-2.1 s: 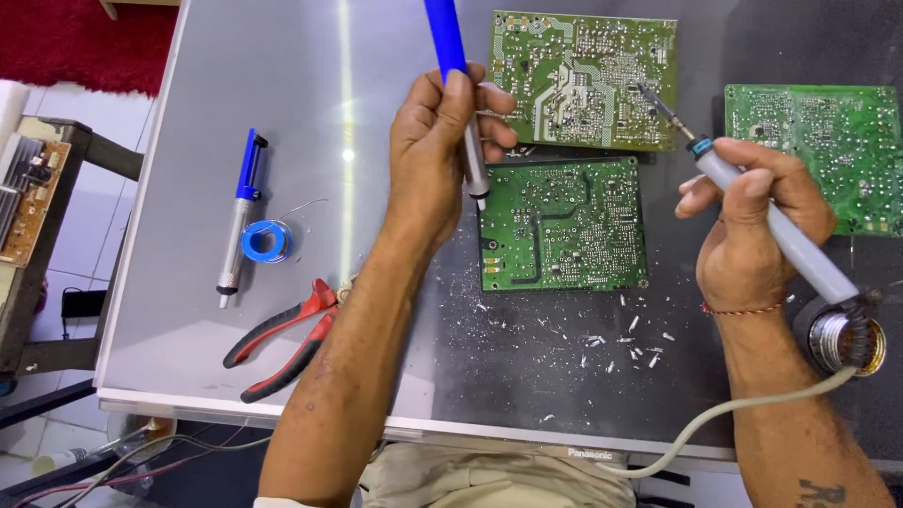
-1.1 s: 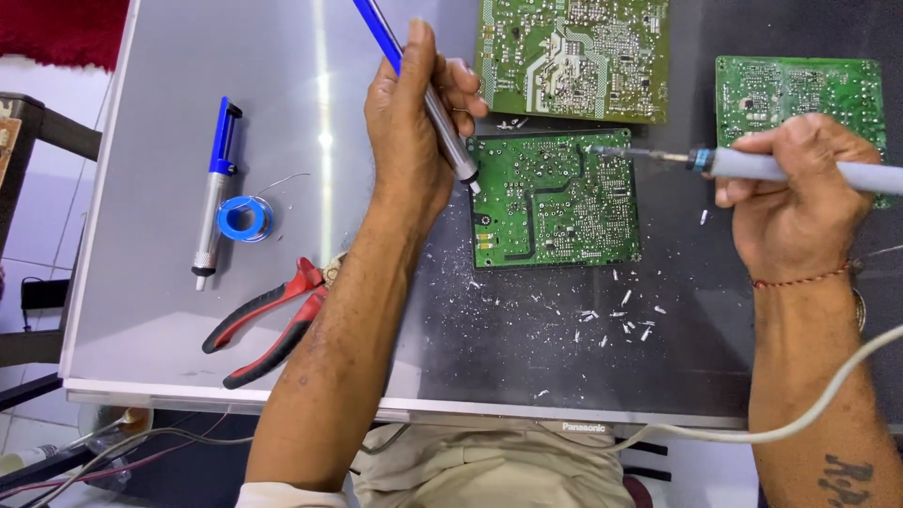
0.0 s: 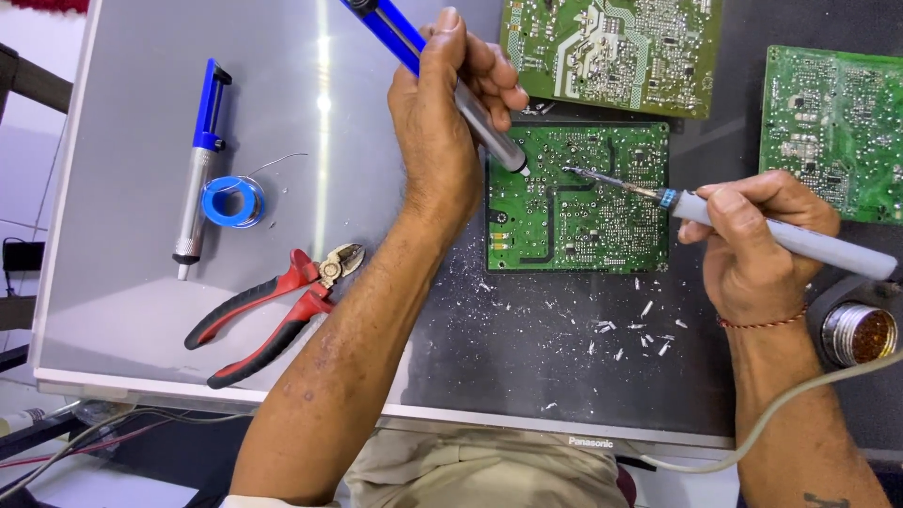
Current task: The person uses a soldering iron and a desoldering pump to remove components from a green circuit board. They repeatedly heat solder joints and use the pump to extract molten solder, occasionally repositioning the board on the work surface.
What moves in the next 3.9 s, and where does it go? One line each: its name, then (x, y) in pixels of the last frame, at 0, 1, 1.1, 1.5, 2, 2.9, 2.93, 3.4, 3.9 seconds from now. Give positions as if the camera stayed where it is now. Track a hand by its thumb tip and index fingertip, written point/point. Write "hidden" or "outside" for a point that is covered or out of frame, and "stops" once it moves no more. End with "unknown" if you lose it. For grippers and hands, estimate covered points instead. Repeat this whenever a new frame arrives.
blue and silver desoldering pump: (443, 79) (446, 79) (449, 80) (455, 78) (475, 76) (506, 92) (506, 93) (512, 96) (407, 59)
left hand: (446, 22)/(491, 68) (443, 22)/(487, 66) (444, 22)/(486, 68) (436, 9)/(484, 67) (498, 31)/(512, 44) (547, 58)/(542, 67) (547, 58)/(544, 67) (551, 58)/(550, 75) outside/(438, 1)

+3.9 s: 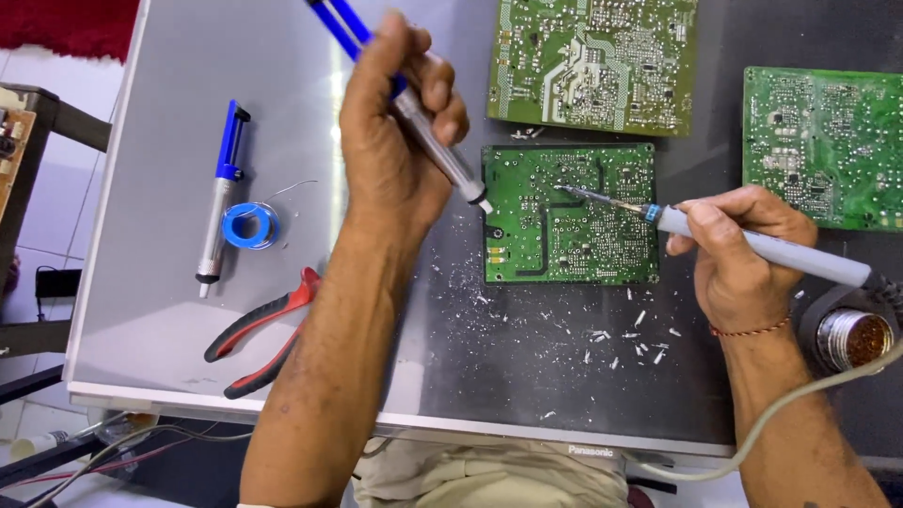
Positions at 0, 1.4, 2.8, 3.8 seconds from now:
blue and silver desoldering pump: (399, 96) (422, 119) (501, 117) (502, 119)
left hand: (393, 22)/(426, 47) (387, 61)/(411, 77) (521, 89)/(492, 53) (523, 94)/(496, 60)

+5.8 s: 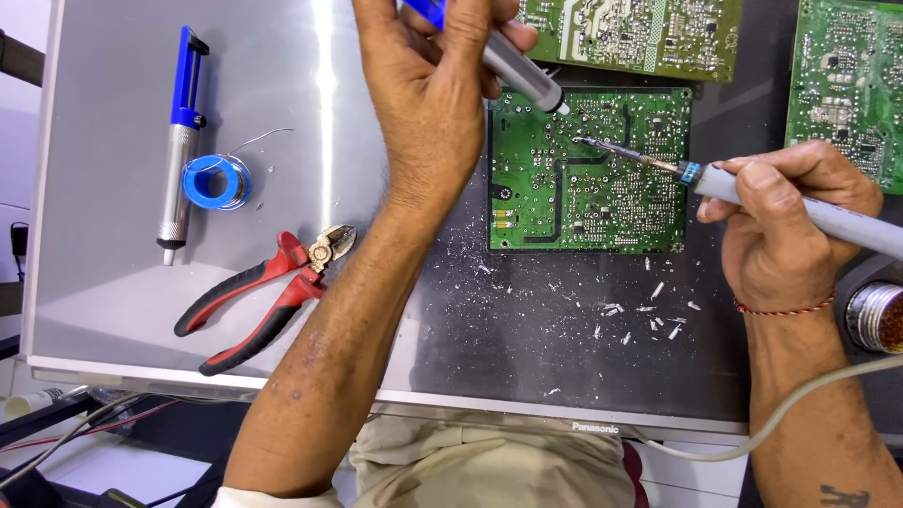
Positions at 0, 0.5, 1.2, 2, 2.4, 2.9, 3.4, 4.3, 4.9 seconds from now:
blue and silver desoldering pump: (473, 37) (490, 46) (496, 52) (499, 55) (500, 53) (501, 54) (502, 52) stops
left hand: outside outside (503, 2)/outside (510, 5)/outside (512, 5)/outside (517, 4)/outside (510, 3)/outside (519, 4)/outside (521, 12)/outside

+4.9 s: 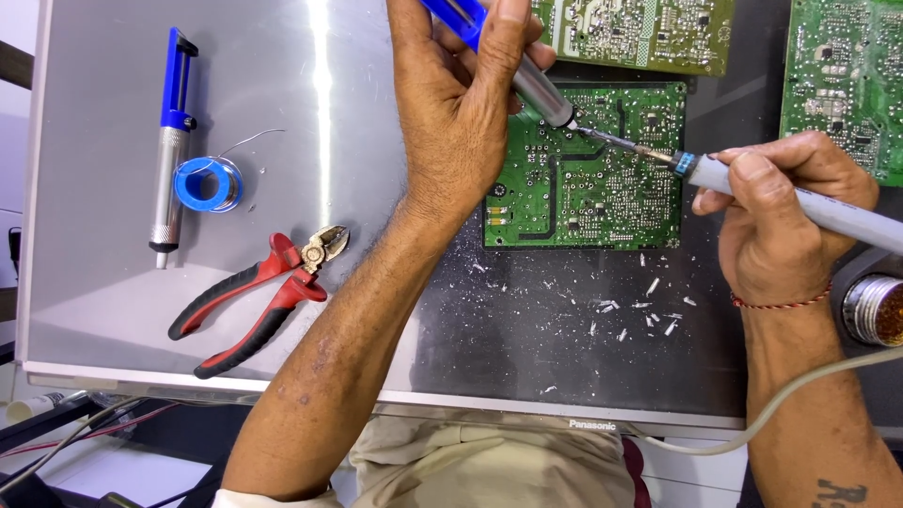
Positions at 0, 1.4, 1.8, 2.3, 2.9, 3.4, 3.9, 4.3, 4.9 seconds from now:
blue and silver desoldering pump: (498, 51) outside (508, 9) (519, 32) (524, 39) (466, 8) (458, 19) (474, 22) (486, 31)
gray soldering iron: (752, 186) (777, 194) (767, 194) (751, 189) (755, 189) (768, 190) (775, 183) (787, 187) (785, 188)
left hand: (509, 8)/outside outside outside outside outside outside outside outside outside
right hand: (741, 157)/(731, 163) (754, 154)/(745, 161) (746, 157)/(736, 164) (736, 156)/(736, 169) (744, 158)/(741, 166) (759, 156)/(751, 160) (771, 152)/(762, 163) (788, 161)/(779, 171) (779, 159)/(773, 170)

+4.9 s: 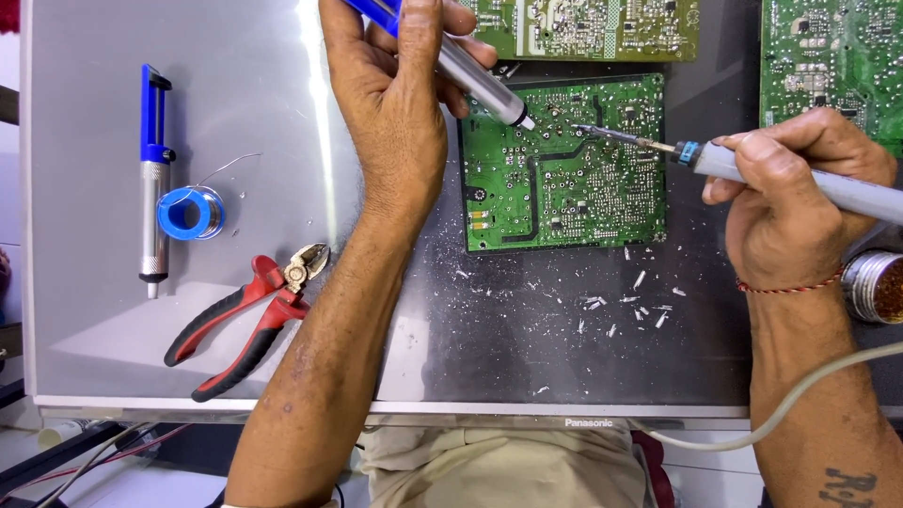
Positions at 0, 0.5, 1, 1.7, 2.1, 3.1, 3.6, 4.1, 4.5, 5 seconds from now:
blue and silver desoldering pump: (427, 47) (451, 37) (416, 43) (520, 6) (508, 29) (491, 20) (445, 16) (468, 25) (472, 27) (482, 27)
gray soldering iron: (758, 172) (756, 174) (761, 175) (758, 176) (755, 171) (763, 173) (781, 164) (749, 173) (749, 171) (748, 179)
left hand: outside (441, 3)/outside outside/(390, 5) outside/(564, 75) outside outside outside outside outside outside
right hand: (748, 144)/(745, 155) (744, 144)/(742, 151) (741, 145)/(742, 154) (743, 146)/(740, 152) (745, 144)/(744, 158) (762, 146)/(759, 152) (781, 136)/(778, 150) (739, 139)/(735, 148) (740, 139)/(735, 152) (735, 150)/(729, 154)

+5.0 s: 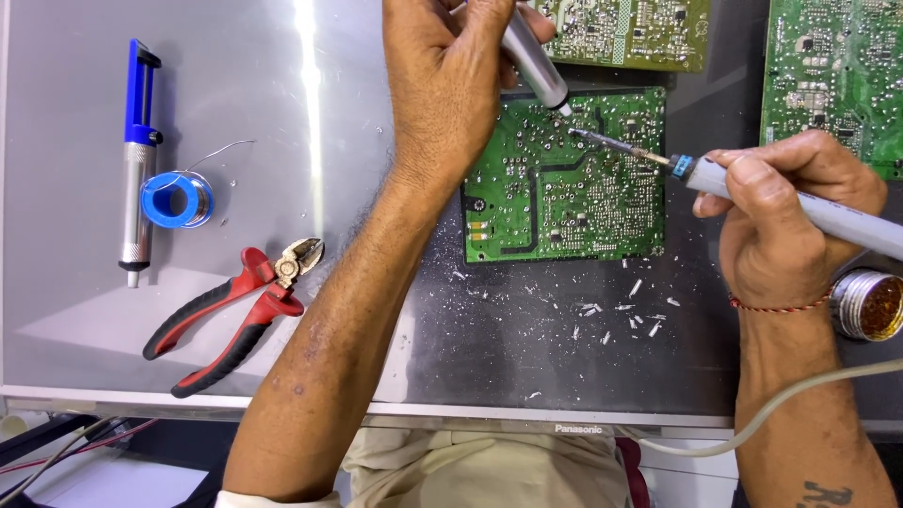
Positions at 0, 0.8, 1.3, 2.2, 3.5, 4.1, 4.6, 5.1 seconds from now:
blue and silver desoldering pump: (497, 21) (499, 28) (499, 30) (496, 27) (479, 31) (433, 41) (394, 49) (396, 39)
left hand: outside outside outside/(516, 4) outside/(517, 0) outside/(500, 12) unknown

